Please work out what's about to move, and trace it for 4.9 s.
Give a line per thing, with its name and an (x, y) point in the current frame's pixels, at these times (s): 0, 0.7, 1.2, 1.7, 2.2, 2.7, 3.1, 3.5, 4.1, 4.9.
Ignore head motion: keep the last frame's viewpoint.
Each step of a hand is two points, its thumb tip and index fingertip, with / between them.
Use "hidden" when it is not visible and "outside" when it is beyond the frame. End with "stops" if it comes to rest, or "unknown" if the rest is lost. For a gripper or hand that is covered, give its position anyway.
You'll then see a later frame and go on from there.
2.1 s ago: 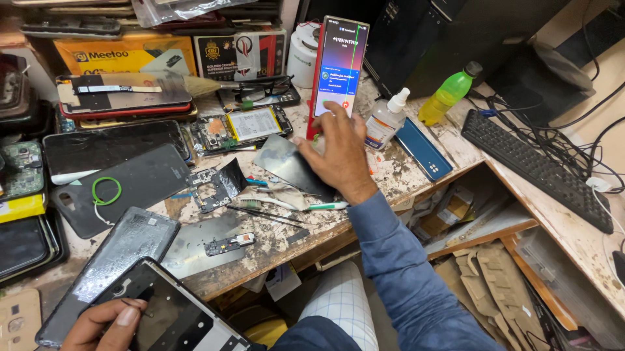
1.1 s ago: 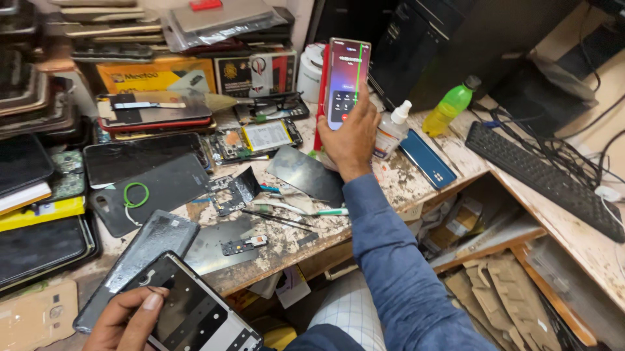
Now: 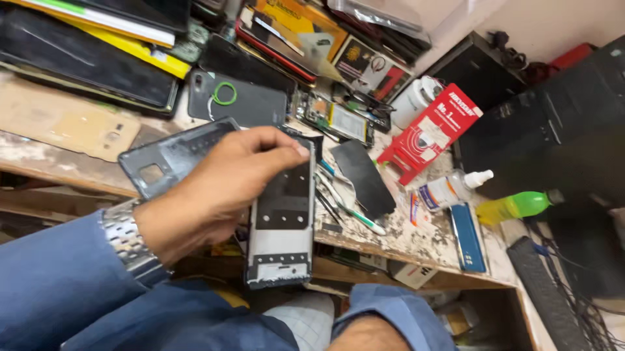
black and silver phone chassis: (283, 210) (270, 248) (264, 257) (273, 236) (266, 235) (266, 237) (266, 237) (263, 238) (262, 239) (255, 239)
left hand: (300, 152)/(302, 159) (303, 206)/(306, 215) (310, 215)/(305, 225) (287, 203)/(278, 148) (276, 184)/(275, 166) (275, 189)/(272, 177) (275, 188)/(273, 177) (271, 184)/(271, 176) (268, 186)/(264, 161) (271, 176)/(275, 176)
right hand: (327, 303)/(346, 257) (321, 196)/(310, 182) (318, 211)/(314, 203) (309, 190)/(314, 183) (299, 185)/(303, 180) (297, 187)/(302, 182) (296, 188)/(301, 182) (294, 186)/(297, 179) (296, 186)/(298, 179) (281, 190)/(286, 183)

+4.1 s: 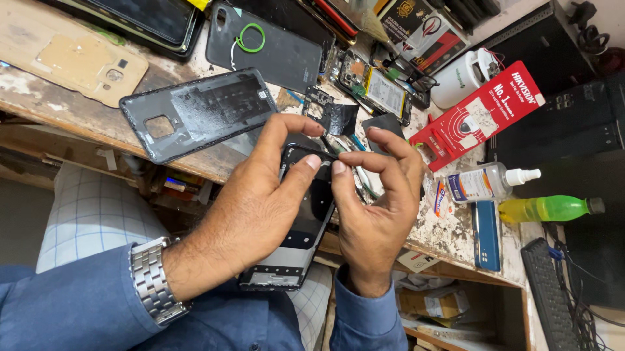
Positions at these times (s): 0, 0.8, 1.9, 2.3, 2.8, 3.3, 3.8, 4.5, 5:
black and silver phone chassis: (293, 219) (287, 218) (297, 233) (300, 219) (295, 220) (292, 218) stops
left hand: (313, 161)/(312, 130) (319, 150)/(320, 150) (331, 173)/(329, 174) (313, 164)/(315, 150) (309, 159)/(312, 146) (305, 159)/(308, 147) (307, 158)/(311, 149) (303, 154)/(307, 146) (301, 154)/(305, 146)
right hand: (340, 166)/(346, 159) (324, 167)/(335, 163) (346, 167)/(348, 156) (350, 155)/(359, 149) (329, 162)/(338, 155) (325, 161)/(335, 154) (326, 160)/(336, 153) (332, 164)/(344, 144) (328, 160)/(332, 145)

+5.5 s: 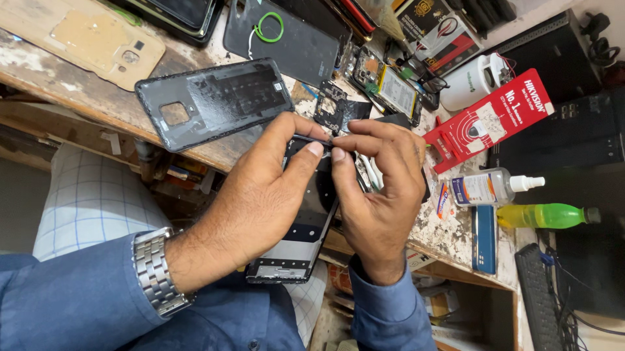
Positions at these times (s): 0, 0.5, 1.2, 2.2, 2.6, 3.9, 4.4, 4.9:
right hand: (340, 151)/(344, 141) (338, 153)/(342, 143) (334, 152)/(338, 140) (332, 150)/(338, 142) (332, 151)/(338, 144) (339, 161)/(348, 150) (347, 164)/(361, 149) (336, 160)/(347, 146)

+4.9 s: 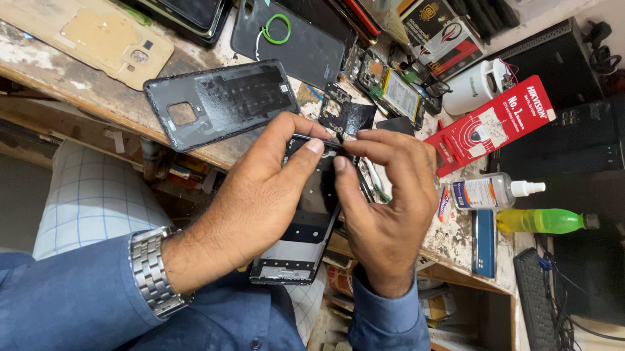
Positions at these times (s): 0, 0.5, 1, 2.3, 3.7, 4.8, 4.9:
black and silver phone chassis: (301, 210) (300, 211) (303, 218) (301, 219) (297, 213) (292, 204) (286, 204)
left hand: (315, 146)/(324, 140) (318, 150)/(325, 140) (319, 158)/(327, 144) (316, 152)/(322, 146) (310, 146)/(317, 145) (298, 136)/(310, 131) (290, 129)/(302, 121)
right hand: (344, 160)/(356, 147) (343, 152)/(348, 145) (345, 154)/(352, 151) (339, 157)/(343, 147) (449, 228)/(433, 178) (416, 282)/(470, 165) (423, 277)/(482, 161)

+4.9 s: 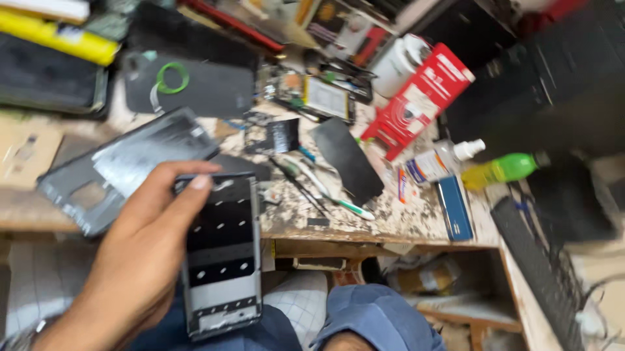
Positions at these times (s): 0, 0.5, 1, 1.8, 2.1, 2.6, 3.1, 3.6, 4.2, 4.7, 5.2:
smartphone with a green line on its screen: hidden (412, 82) (454, 104) (470, 83) (460, 94) (437, 92) stops
black and silver phone chassis: (222, 253) (180, 229) (186, 229) (173, 233) (168, 234) (171, 251) (233, 237) (221, 261) (222, 267) (218, 272) (218, 274)
left hand: (203, 184)/(218, 171) (144, 188)/(149, 180) (149, 182)/(157, 172) (135, 190)/(147, 185) (124, 194)/(132, 186) (119, 195)/(126, 185) (222, 176)/(238, 167) (220, 209)/(230, 196) (221, 211)/(232, 198) stops
right hand: (319, 300)/(354, 173) (403, 133)/(488, 99) (476, 145)/(525, 87) (434, 101)/(513, 120) (428, 99)/(501, 121) (416, 96)/(491, 111) (299, 197)/(312, 184) (249, 210)/(250, 198) (248, 205)/(247, 199) (246, 206)/(245, 200) (246, 210)/(244, 202)

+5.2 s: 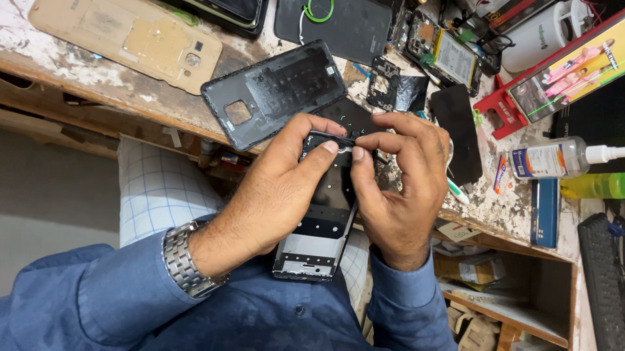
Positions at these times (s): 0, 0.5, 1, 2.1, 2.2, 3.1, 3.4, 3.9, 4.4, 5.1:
right hand: (360, 151)/(365, 143) (359, 153)/(364, 144) (357, 156)/(361, 147) (354, 153)/(358, 146) (353, 153)/(358, 146) (374, 154)/(383, 132) (366, 156)/(379, 138) (410, 152)/(407, 141) (498, 192)/(477, 152) (346, 146)/(352, 140)

